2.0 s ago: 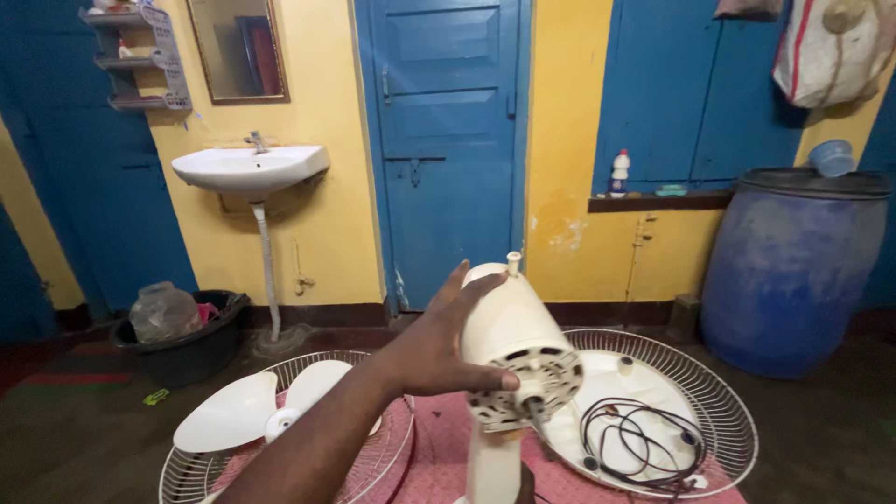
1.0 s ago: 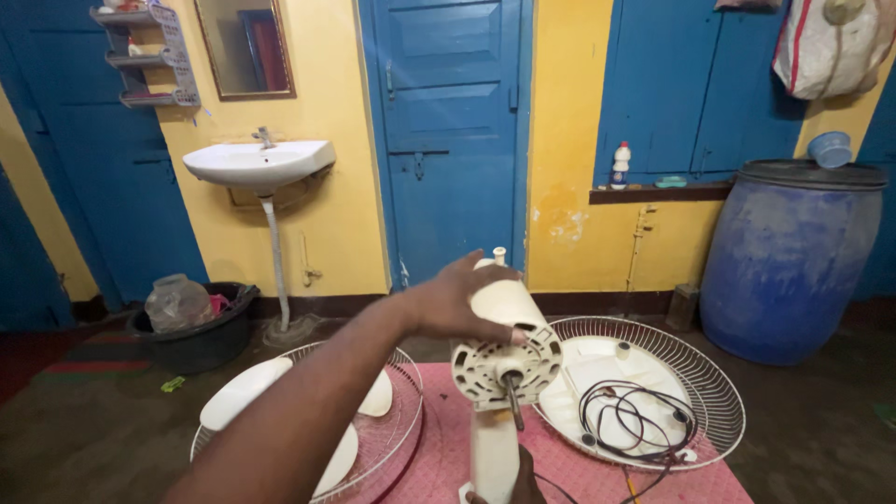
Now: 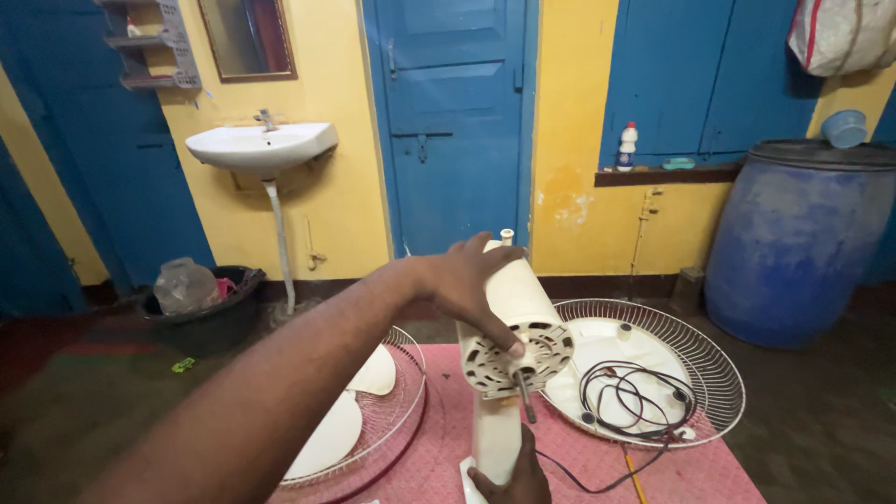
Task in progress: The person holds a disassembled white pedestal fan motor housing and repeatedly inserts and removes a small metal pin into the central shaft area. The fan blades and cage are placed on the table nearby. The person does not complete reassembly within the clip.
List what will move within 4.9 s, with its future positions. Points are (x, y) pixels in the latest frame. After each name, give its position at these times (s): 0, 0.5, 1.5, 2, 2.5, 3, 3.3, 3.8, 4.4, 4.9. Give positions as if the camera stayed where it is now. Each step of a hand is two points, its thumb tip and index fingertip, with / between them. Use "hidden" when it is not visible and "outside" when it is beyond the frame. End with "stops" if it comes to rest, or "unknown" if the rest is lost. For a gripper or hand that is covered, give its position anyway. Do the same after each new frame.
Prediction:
white fan motor housing with stand: (510, 356) (503, 341) (496, 344) (492, 337) (487, 338) (487, 344) (490, 339) (489, 350) (492, 357) (490, 359)
left hand: (506, 353)/(515, 253) (505, 315)/(506, 254) (500, 289)/(490, 244) (501, 289)/(491, 245) (498, 296)/(496, 262) (495, 293)/(490, 260) (498, 293)/(489, 254) (501, 299)/(489, 243) (504, 307)/(492, 248) (504, 307)/(495, 253)
right hand: (474, 473)/(517, 417) (470, 476)/(513, 419) outside outside outside outside outside outside outside/(616, 503) outside/(597, 503)

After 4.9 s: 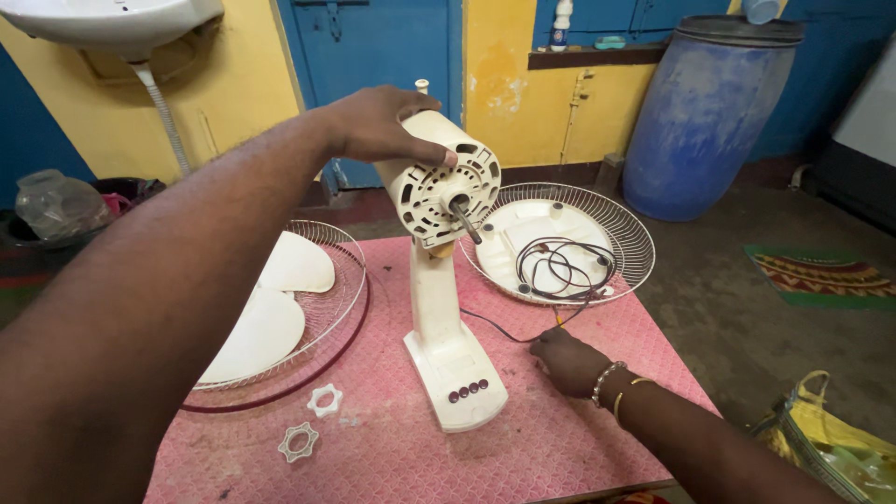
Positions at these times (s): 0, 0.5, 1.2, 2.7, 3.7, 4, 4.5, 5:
round white plastic cap: (565, 356) (575, 342) (638, 363) stops
small metal pin: hidden (539, 360) hidden (456, 174) stops
right hand: (545, 365)/(535, 353) (569, 359)/(578, 333) (502, 376)/(498, 371) (464, 184)/(459, 177) (461, 180)/(463, 185) (463, 180)/(467, 184) (462, 180)/(475, 178) (461, 183)/(475, 183)

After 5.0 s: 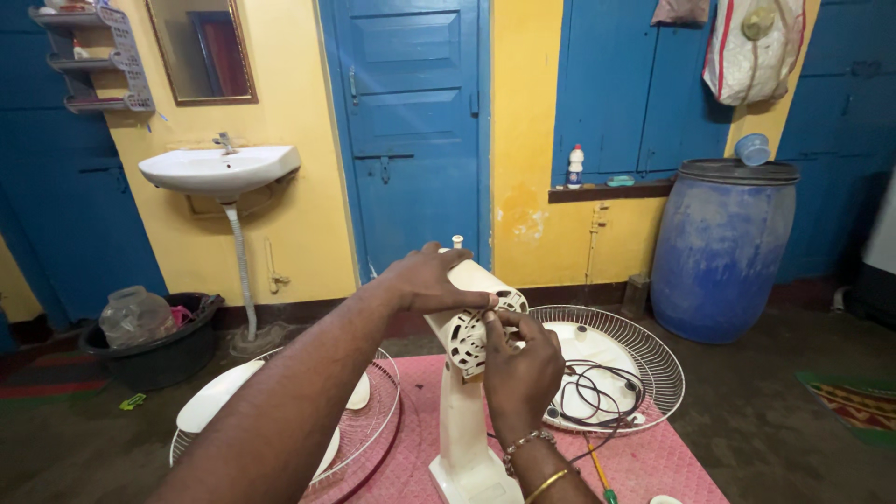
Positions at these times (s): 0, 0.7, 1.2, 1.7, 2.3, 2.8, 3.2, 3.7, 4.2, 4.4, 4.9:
left hand: (492, 305)/(465, 252) (492, 304)/(468, 254) (491, 305)/(468, 254) (483, 297)/(466, 276) stops

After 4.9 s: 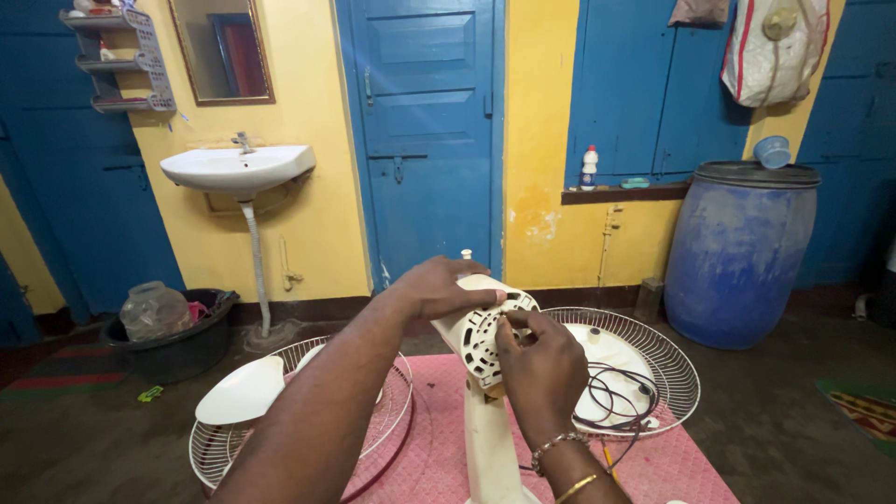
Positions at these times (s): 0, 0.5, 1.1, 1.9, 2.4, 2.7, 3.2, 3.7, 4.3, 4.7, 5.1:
white fan motor housing with stand: (482, 360) (483, 360) (491, 361) (491, 362) (489, 354) (486, 347) (484, 349) (482, 347) (480, 338) (479, 338) (484, 344)
left hand: (500, 301)/(484, 278) (500, 304)/(486, 280) (501, 307)/(490, 279) (496, 319)/(483, 269) (490, 300)/(485, 268) (483, 293)/(479, 269) (477, 294)/(481, 271) (473, 290)/(480, 275) (469, 282)/(477, 276) (461, 283)/(474, 277) (474, 294)/(481, 276)
right hand: (502, 324)/(512, 319) (506, 325)/(518, 320) (538, 410)/(533, 396) (463, 412)/(489, 386) (461, 412)/(492, 385) (462, 411)/(491, 385) (461, 414)/(492, 384) (461, 409)/(489, 378) (460, 410)/(480, 380) stops

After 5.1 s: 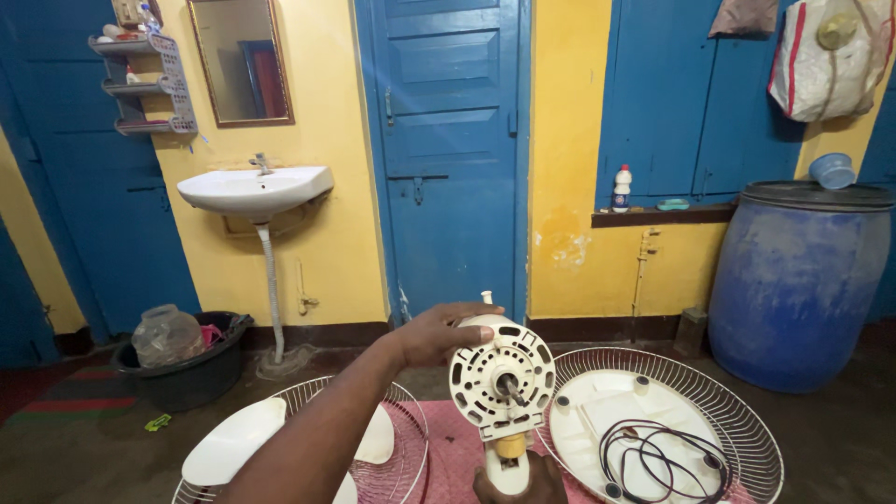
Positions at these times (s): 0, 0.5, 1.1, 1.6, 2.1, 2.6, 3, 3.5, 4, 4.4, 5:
white fan motor housing with stand: (501, 393) (500, 393) (501, 392) (502, 395) (504, 397) (506, 400) (509, 406) (508, 407) (506, 411) stops
small metal pin: hidden hidden hidden hidden hidden hidden hidden hidden hidden (569, 393) (528, 367)
left hand: (488, 336)/(498, 313) (485, 330)/(494, 311) (487, 328)/(493, 312) (490, 334)/(495, 313) (493, 336)/(496, 314) (500, 339)/(496, 316) (502, 345)/(501, 317) (503, 348)/(497, 317) (504, 349)/(490, 313) (508, 352)/(491, 314) (512, 354)/(492, 311)
right hand: (481, 471)/(499, 441) (485, 472)/(500, 446) (483, 481)/(485, 464) (480, 477)/(513, 448) (475, 471)/(513, 448) (480, 475)/(506, 445) (473, 480)/(514, 439) (560, 503)/(577, 500) outside (576, 409)/(574, 395) (531, 379)/(535, 370)

